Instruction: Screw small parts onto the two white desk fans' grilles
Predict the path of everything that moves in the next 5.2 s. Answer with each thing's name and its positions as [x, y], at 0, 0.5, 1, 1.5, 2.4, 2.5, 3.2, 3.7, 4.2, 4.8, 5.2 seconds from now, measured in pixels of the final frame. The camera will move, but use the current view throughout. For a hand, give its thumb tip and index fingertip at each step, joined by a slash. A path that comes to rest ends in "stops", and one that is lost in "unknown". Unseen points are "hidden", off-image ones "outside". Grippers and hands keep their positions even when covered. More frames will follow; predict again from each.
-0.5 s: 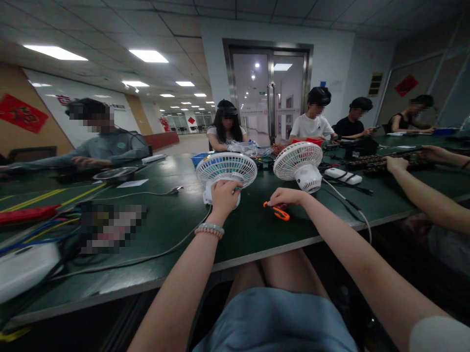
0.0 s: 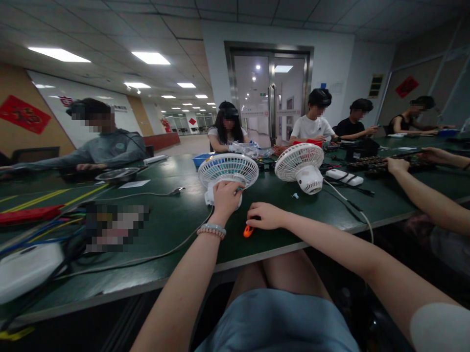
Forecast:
white desk fan with blue blades: [228, 174] [228, 175] [228, 176] [228, 175] [229, 178] [231, 178] [247, 180] [248, 179] [247, 179] [243, 178] [238, 177]
orange and black screwdriver: [249, 229] [274, 214] [291, 203] stops
left hand: [241, 191]/[244, 188] [242, 191]/[244, 188] [240, 193]/[242, 186] [241, 194]/[242, 182] [215, 186]/[208, 190] [216, 186]/[206, 189] [237, 184]/[220, 174] [240, 184]/[225, 172] [239, 184]/[223, 173] [235, 184]/[217, 174] [225, 184]/[209, 182]
right hand: [248, 225]/[249, 224] [281, 202]/[280, 201] [244, 181]/[244, 183] [245, 186]/[240, 185] [243, 194]/[242, 184] [244, 195]/[242, 184] unknown

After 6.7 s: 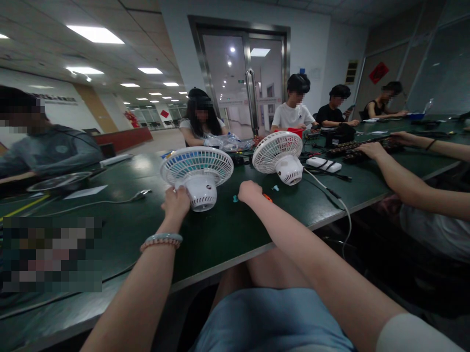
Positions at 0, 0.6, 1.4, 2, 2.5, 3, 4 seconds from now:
orange and black screwdriver: [267, 198] [233, 204] [235, 206] [235, 202] stops
left hand: [181, 187]/[176, 188] [181, 187]/[176, 188] [181, 187]/[177, 188] [181, 188]/[176, 188] [194, 186]/[185, 171] [279, 197]/[277, 195] [271, 194]/[274, 192]
right hand: [242, 195]/[244, 190] [236, 197]/[235, 194] [233, 198]/[228, 198] [230, 198]/[224, 198] [237, 176]/[232, 176] [280, 171]/[280, 162] [277, 182]/[290, 160]

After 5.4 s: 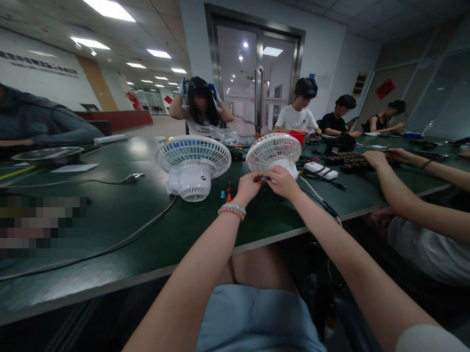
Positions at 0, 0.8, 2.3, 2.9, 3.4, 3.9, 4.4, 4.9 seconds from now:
right hand: [268, 180]/[264, 176] [267, 178]/[265, 176] [285, 168]/[281, 165] [284, 168]/[280, 166] [283, 169]/[279, 167] [284, 168]/[279, 167] [284, 169]/[279, 168] [274, 179]/[273, 176]

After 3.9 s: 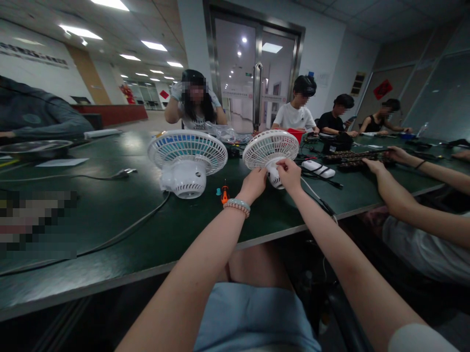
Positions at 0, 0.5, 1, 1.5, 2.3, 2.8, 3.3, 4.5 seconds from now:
left hand: [266, 175]/[268, 174] [267, 176]/[269, 174] [264, 177]/[267, 173] [261, 184]/[263, 175] [257, 189]/[263, 188] [257, 188]/[260, 188] [255, 177]/[259, 176] [259, 176]/[264, 171]
right hand: [281, 167]/[277, 165] [281, 168]/[276, 166] [271, 178]/[270, 175] [268, 175]/[268, 174] stops

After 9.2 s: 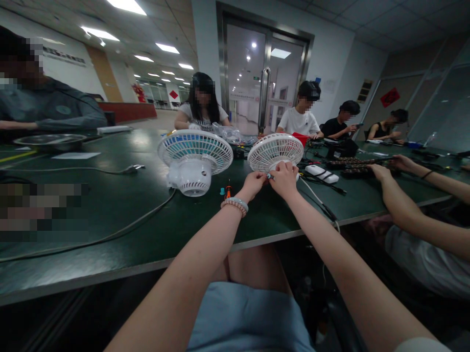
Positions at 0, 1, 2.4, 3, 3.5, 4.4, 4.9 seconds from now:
orange and black screwdriver: [228, 192] [228, 192] [235, 173] [243, 177] [243, 178] [244, 177] [243, 172]
left hand: [269, 177]/[269, 179] [271, 178]/[270, 177] [242, 179]/[239, 177] [241, 174]/[238, 173] [242, 175]/[240, 175] [244, 175]/[241, 170] [241, 167]/[239, 165]

